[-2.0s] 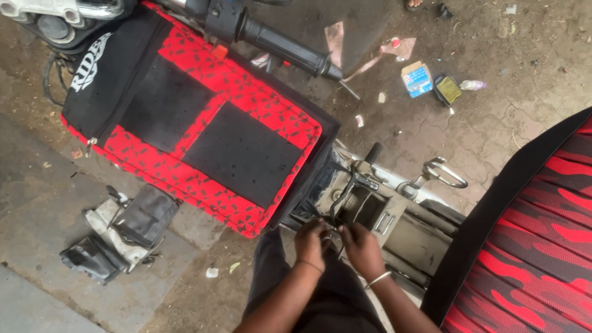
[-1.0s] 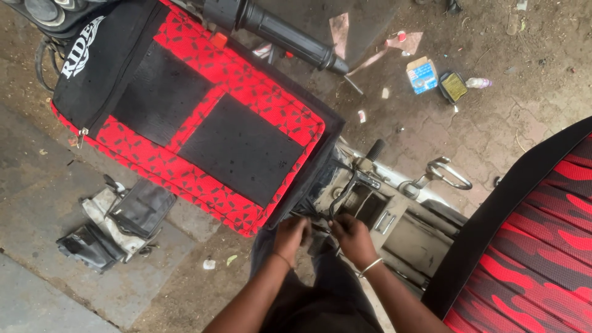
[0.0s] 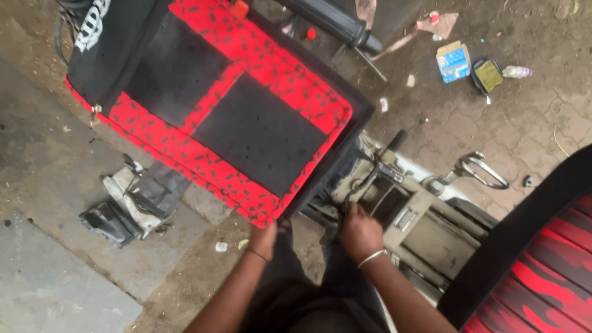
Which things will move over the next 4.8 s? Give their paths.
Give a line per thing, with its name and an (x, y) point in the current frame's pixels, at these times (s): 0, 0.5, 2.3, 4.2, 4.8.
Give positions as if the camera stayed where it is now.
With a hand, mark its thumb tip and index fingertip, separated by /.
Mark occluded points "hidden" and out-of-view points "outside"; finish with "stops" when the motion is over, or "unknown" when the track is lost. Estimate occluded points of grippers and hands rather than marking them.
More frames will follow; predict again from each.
black tie strap: (331, 211) (334, 221) (349, 223) (261, 217) hidden
black tie strap: (364, 185) (364, 185) (364, 185) (364, 185) (368, 173)
left hand: (276, 209)/(282, 213) (312, 233)/(309, 232) (356, 218)/(353, 221) (252, 253)/(248, 251) (282, 254)/(282, 237)
right hand: (341, 213)/(350, 211) (345, 225)/(346, 221) unknown

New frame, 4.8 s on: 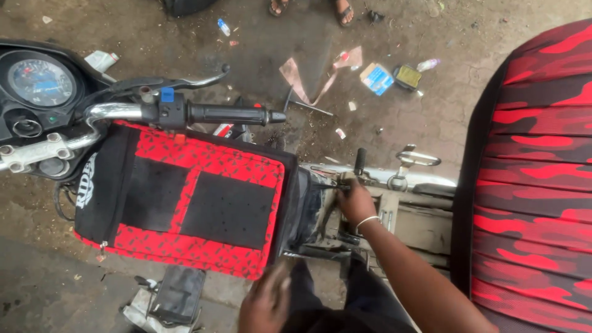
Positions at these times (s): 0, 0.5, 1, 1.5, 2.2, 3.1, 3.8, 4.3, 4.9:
black tie strap: (337, 188) (355, 168) (332, 163) (335, 156) (328, 162) (332, 171) (333, 160) (329, 163) (340, 170)
left hand: (284, 287)/(279, 271) (232, 151)/(231, 138) (225, 157)/(218, 144) stops
right hand: (337, 192)/(349, 185) (368, 159)/(363, 152) (336, 184)/(336, 180) (335, 184)/(341, 179) (338, 185)/(340, 181) (336, 181)/(338, 178) (340, 175)/(337, 170) (335, 179)/(332, 176) (338, 180)/(342, 177)

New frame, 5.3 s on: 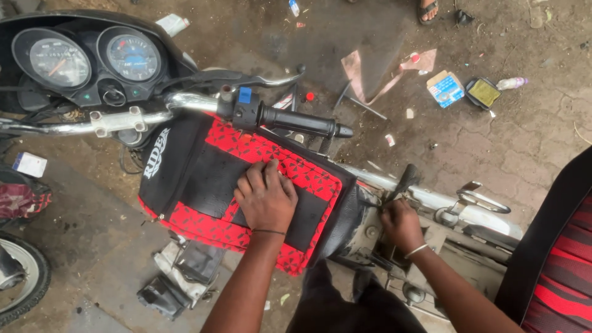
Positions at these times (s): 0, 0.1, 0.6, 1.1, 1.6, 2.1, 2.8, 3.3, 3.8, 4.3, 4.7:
black tie strap: (389, 196) (390, 196) (385, 201) (390, 198) (391, 192) (391, 198) (397, 214) (393, 211) (388, 207) (394, 220) (404, 238)
right hand: (384, 211)/(388, 207) (382, 213)/(386, 210) (392, 203)/(391, 202) (388, 213)/(392, 207) (395, 209)/(401, 190) (388, 214)/(395, 189) (445, 206)/(448, 197) (386, 213)/(394, 207) (385, 213)/(398, 209) (401, 239)/(398, 231) (467, 320)/(459, 304)

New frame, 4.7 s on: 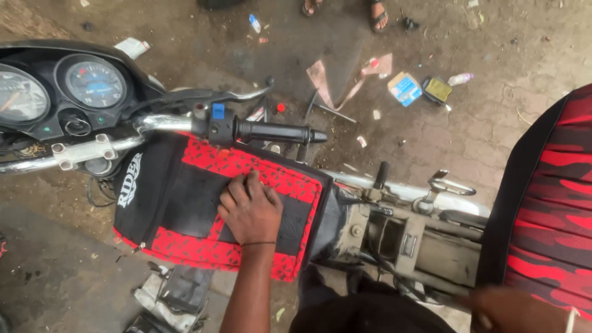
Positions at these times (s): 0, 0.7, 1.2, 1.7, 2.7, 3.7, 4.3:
metal zipper pull: (140, 246) (140, 246) (140, 246) (140, 246) (128, 228) (157, 241) (156, 244)
left hand: (262, 184)/(253, 171) (270, 182)/(255, 168) (167, 234)/(177, 230) (128, 253)/(128, 234) (98, 236)/(111, 237) (124, 249)/(141, 242) (149, 250)/(154, 250)

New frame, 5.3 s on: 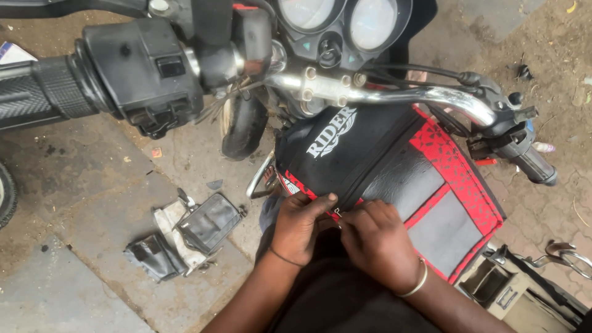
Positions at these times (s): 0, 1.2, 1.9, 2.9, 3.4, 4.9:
metal zipper pull: (338, 214) (347, 199) (339, 196) (338, 195) (333, 194) (332, 198)
left hand: (330, 195)/(329, 198) (343, 209)/(336, 201) (334, 192)/(338, 192) (340, 203)/(337, 190) (336, 204)/(331, 200) (327, 198)/(327, 194)
right hand: (346, 225)/(347, 220) (355, 197)/(356, 185) (346, 190)/(340, 179) (348, 190)/(346, 183) (363, 204)/(343, 192) (344, 204)/(332, 194)

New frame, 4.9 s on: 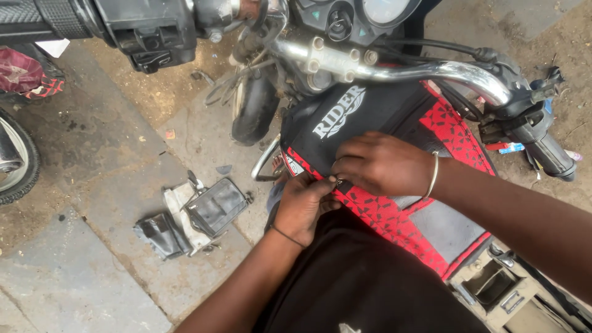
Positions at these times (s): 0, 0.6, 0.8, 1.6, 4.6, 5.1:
right hand: (349, 185)/(337, 174) (347, 183)/(339, 172) (348, 183)/(338, 171) (362, 185)/(347, 169) outside outside

